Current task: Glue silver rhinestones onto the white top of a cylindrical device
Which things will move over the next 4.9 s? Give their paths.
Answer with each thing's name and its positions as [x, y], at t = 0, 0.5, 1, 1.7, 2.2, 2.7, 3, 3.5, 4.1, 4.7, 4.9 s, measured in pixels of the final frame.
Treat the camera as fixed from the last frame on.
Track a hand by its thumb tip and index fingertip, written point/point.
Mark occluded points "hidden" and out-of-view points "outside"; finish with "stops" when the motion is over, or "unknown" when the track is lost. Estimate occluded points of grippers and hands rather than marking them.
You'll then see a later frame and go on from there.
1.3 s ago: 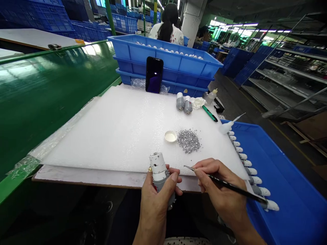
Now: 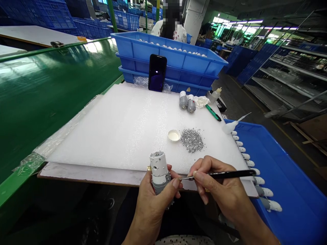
white and grey cylindrical device: [161, 178] [159, 184] [159, 190] [164, 191] [173, 195] [176, 195] [176, 195] [172, 191] [170, 192] [172, 207] [178, 211]
black tweezers: [220, 175] [208, 137] [187, 133] [221, 165] [231, 195] [231, 199] [231, 199] [230, 204] [224, 195] [241, 210] [244, 213]
left hand: [180, 175]/[171, 169] [168, 172]/[169, 168] [161, 175]/[170, 177] [157, 177]/[173, 171] [169, 181]/[183, 176] [176, 185]/[184, 175] [177, 186]/[184, 174] [178, 186]/[179, 174] [174, 183]/[178, 178] [166, 184]/[190, 207] [169, 189]/[187, 198]
right hand: [195, 172]/[199, 182] [185, 137]/[191, 145] [174, 135]/[180, 139] [189, 154]/[194, 162] [197, 173]/[199, 182] [193, 176]/[198, 185] [194, 175]/[197, 185] [192, 177]/[196, 188] [190, 175]/[196, 182] [201, 191]/[208, 193] [203, 194]/[210, 198]

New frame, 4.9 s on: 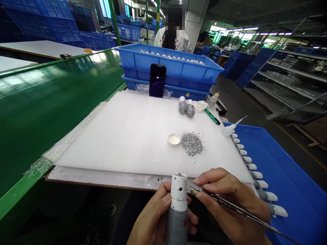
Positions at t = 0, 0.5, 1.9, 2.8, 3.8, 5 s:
white and grey cylindrical device: [178, 210] [179, 213] [173, 212] [168, 202] [165, 198] [159, 196]
black tweezers: [238, 210] [233, 206] [214, 217] [224, 170] [218, 216] [217, 211]
left hand: [169, 190]/[186, 198] [180, 189]/[185, 196] [175, 180]/[184, 199] [178, 181]/[178, 182] [178, 179]/[179, 183] [170, 182]/[168, 179]
right hand: [200, 194]/[206, 196] [197, 196]/[204, 199] [190, 201]/[188, 208] [203, 163]/[206, 168] [196, 204]/[197, 211] [186, 194]/[185, 201]

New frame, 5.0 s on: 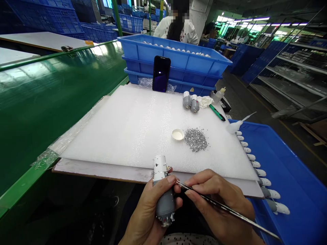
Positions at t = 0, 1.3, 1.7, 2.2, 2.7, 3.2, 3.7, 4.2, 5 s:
white and grey cylindrical device: [163, 191] [159, 191] [159, 189] [161, 188] [161, 186] [161, 186] [156, 184] [155, 182] [157, 187]
black tweezers: [225, 208] [187, 125] [202, 128] [229, 184] [226, 186] [225, 185] [223, 194] [221, 205] [226, 162]
left hand: [174, 177]/[172, 174] [168, 172]/[169, 176] [163, 172]/[169, 171] [172, 177]/[168, 176] [170, 177]/[166, 177] [169, 177]/[165, 177] [167, 175]/[156, 176] [165, 175]/[156, 178] [159, 163]/[165, 175]
right hand: [192, 190]/[192, 196] [176, 130]/[182, 133] [184, 130]/[192, 136] [195, 168]/[200, 183] [191, 169]/[197, 184] [191, 170]/[196, 184] [187, 176]/[193, 190] [184, 182]/[190, 196] [203, 152]/[205, 158]

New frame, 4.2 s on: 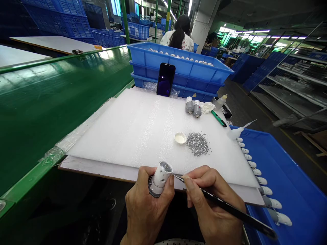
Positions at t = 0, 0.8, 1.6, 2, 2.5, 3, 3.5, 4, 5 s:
white and grey cylindrical device: [159, 182] [161, 187] [165, 187] [166, 185] [167, 171] [165, 176] [167, 180] [165, 181] [164, 191]
black tweezers: [224, 205] [228, 166] [218, 160] [220, 160] [218, 178] [224, 174] [225, 177] [222, 179] [191, 136]
left hand: [169, 175]/[159, 178] [164, 163]/[169, 176] [180, 170]/[171, 167] [180, 168]/[172, 166] [180, 165]/[171, 162] [184, 167]/[173, 160] [184, 169]/[176, 163] [181, 168]/[173, 163] [163, 164]/[174, 172]
right hand: [188, 182]/[193, 195] [205, 155]/[207, 161] [200, 152]/[201, 156] [200, 152]/[203, 157] [193, 165]/[197, 176] [198, 168]/[203, 176] [197, 169]/[203, 178] [194, 170]/[199, 179] [181, 137]/[187, 142]

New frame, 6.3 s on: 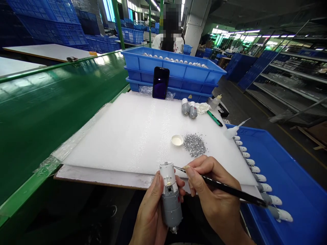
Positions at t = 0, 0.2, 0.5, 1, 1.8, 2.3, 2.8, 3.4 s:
white and grey cylindrical device: [171, 197] [170, 197] [169, 194] [167, 194] [167, 208] [170, 213] [171, 212] [205, 209]
black tweezers: [219, 185] [218, 184] [218, 186] [216, 185] [226, 196] [228, 197] [226, 195] [243, 231]
left hand: [162, 173]/[176, 177] [162, 175]/[175, 176] [163, 175]/[173, 177] [163, 175]/[170, 179] [170, 181]/[184, 194] [175, 186]/[190, 213] [170, 182]/[188, 211] [196, 186]/[205, 180]
right hand: [190, 168]/[196, 182] [188, 168]/[194, 182] [188, 169]/[193, 182] [188, 170]/[193, 182] [194, 183]/[201, 186] [194, 186]/[198, 189] [193, 185]/[197, 189] [216, 210]/[207, 212]

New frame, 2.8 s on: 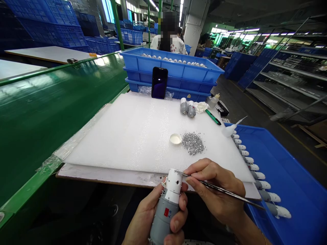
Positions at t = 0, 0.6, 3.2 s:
white and grey cylindrical device: [168, 207] [199, 203] [315, 200]
black tweezers: [220, 189] [235, 224] outside
left hand: [168, 180]/[184, 205] [191, 181]/[200, 176] [191, 102]/[187, 101]
right hand: [189, 181]/[192, 184] [211, 204]/[202, 206] [308, 177]/[289, 193]

